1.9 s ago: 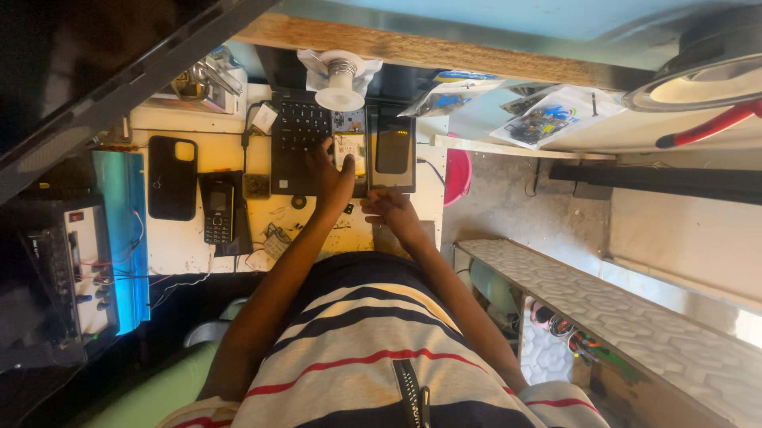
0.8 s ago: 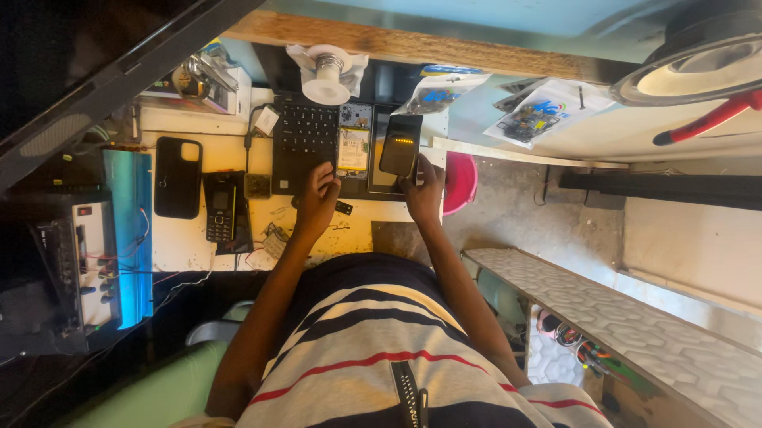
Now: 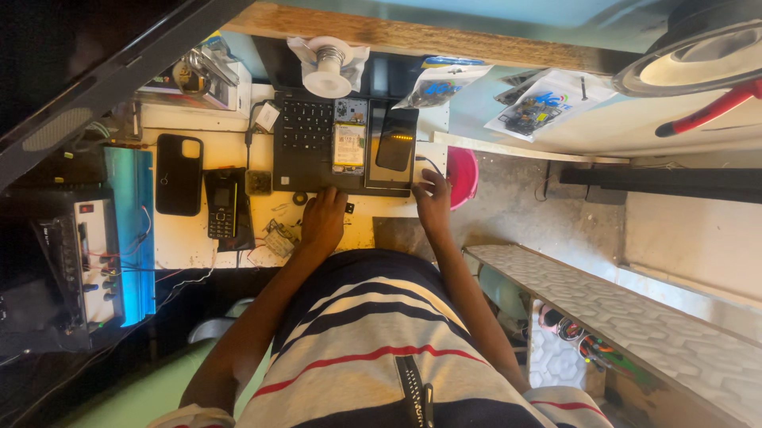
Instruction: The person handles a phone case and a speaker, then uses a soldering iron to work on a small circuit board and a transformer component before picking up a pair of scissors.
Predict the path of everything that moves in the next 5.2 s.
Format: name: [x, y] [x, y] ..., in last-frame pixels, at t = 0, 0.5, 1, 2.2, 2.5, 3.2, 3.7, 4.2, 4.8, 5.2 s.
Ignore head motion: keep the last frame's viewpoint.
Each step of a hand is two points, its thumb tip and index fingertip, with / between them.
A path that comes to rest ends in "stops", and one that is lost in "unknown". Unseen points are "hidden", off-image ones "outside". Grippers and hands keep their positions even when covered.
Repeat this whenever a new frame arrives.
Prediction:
small black phone speaker module: [348, 208] [351, 178] [355, 147] [353, 136] stops
small circuit board with components: [272, 226] [272, 226] [272, 226] hidden hidden [362, 204] [386, 214] [387, 240] [389, 255] [383, 253]
left hand: [339, 211]/[343, 201] [341, 212]/[343, 201] [350, 155]/[344, 147] [307, 237]/[289, 209] [301, 223]/[292, 212] [360, 217]/[347, 202] [372, 230]/[378, 206] [374, 262]/[367, 249] [372, 280]/[374, 275] [356, 276]/[361, 267]
right hand: [416, 186]/[426, 171] [420, 185]/[427, 172] [421, 186]/[427, 175] [412, 191]/[416, 183] [414, 196]/[418, 187] [394, 212]/[387, 204] [442, 226]/[432, 221] [431, 268]/[422, 240] [413, 267]/[405, 255] [414, 262]/[396, 240]

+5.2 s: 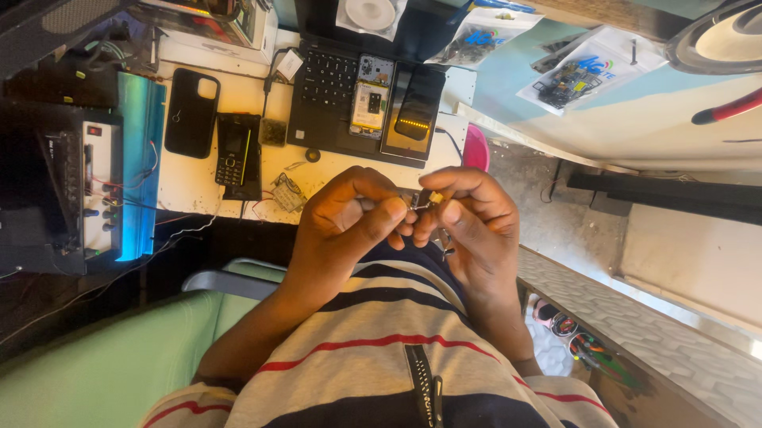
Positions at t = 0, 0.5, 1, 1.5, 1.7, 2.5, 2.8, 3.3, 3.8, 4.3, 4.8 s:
small circuit board with components: [412, 204] [387, 168] [405, 161] [403, 212] [398, 206] [454, 219] [435, 204] [414, 192] [424, 192] [419, 192] [421, 179]
left hand: [391, 211]/[396, 206] [364, 187]/[369, 172] [388, 200]/[389, 168] [405, 218]/[387, 196] [409, 213]/[396, 197] [453, 206]/[449, 194] [436, 196]/[437, 173] [415, 181]/[418, 166] [411, 181]/[422, 183] [405, 172]/[429, 175] [421, 171]/[422, 159]
right hand: [454, 204]/[433, 183] [435, 201]/[438, 169] [455, 189]/[452, 178] [455, 198]/[437, 198] [485, 204]/[464, 189] [487, 211]/[490, 198] [468, 198]/[470, 185] [442, 190]/[441, 176] [455, 179]/[461, 165] [456, 188]/[465, 172] [443, 187]/[449, 171]

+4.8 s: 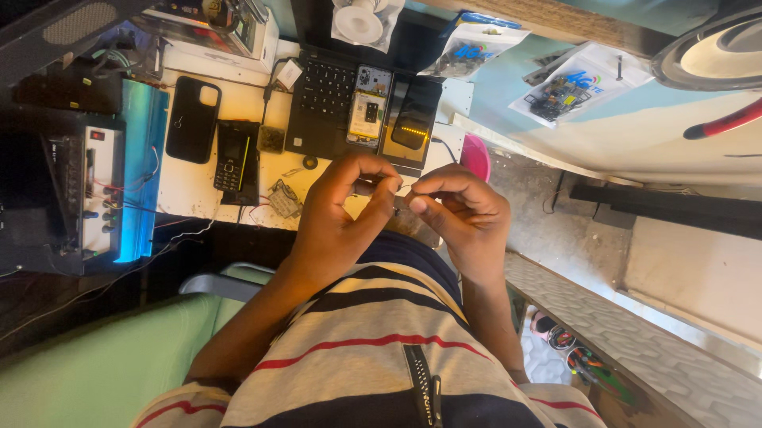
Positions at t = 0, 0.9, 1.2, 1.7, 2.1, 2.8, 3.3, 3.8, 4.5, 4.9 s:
left hand: [392, 186]/[393, 175] [393, 195]/[396, 183] [391, 189]/[393, 180] [405, 200]/[398, 184] [391, 193]/[385, 188] [396, 199]/[394, 200] [383, 186]/[383, 184] [396, 198]/[391, 185] [396, 202]/[396, 189] [401, 209]/[400, 193]
right hand: [417, 201]/[423, 186] [414, 207]/[427, 192] [408, 209]/[423, 190] [420, 201]/[425, 193] [400, 202]/[410, 191] [410, 197]/[418, 187] [417, 202]/[419, 191] [416, 201]/[418, 191] [410, 200]/[421, 194] [417, 200]/[425, 190]

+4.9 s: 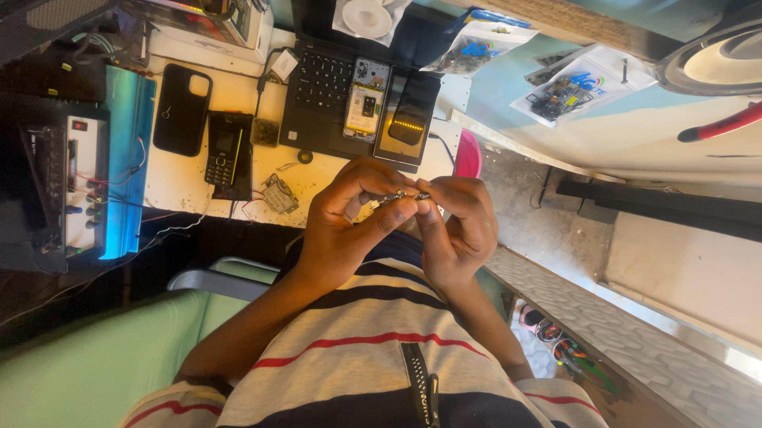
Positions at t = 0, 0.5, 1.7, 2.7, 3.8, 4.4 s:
small circuit board with components: [399, 196] [379, 184] [385, 191] [177, 366] outside outside
left hand: [405, 209]/[404, 192] [393, 193]/[387, 176] [398, 204]/[396, 188] [193, 361]/[183, 354] outside outside
right hand: [420, 200]/[429, 190] [407, 193]/[413, 184] [414, 198]/[419, 186] [213, 305]/[207, 298] outside outside

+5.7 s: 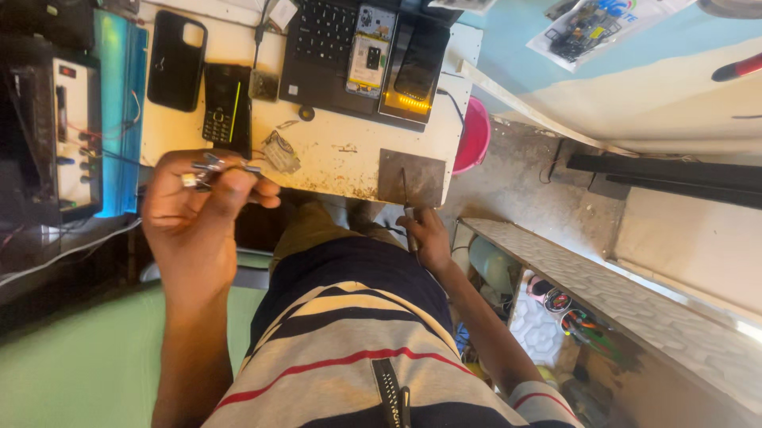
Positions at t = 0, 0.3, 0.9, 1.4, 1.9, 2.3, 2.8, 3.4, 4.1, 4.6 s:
small circuit board with components: [214, 171] [168, 203] [194, 160] [276, 120] [284, 65] outside outside outside outside outside
soldering iron with grey handle: [408, 214] [417, 205] [430, 189] [437, 185] [440, 202] [434, 204] [411, 191] outside outside outside
left hand: [241, 176]/[231, 168] [185, 189]/[173, 191] [219, 162]/[202, 157] [291, 127]/[277, 118] [310, 78]/[299, 67] [302, 16]/[294, 5] outside outside outside outside
right hand: [410, 232]/[401, 224] [422, 225]/[411, 223] [430, 195]/[426, 194] [438, 190]/[432, 188] [441, 199]/[438, 198] [432, 209]/[428, 206] [404, 206]/[398, 196] outside outside outside

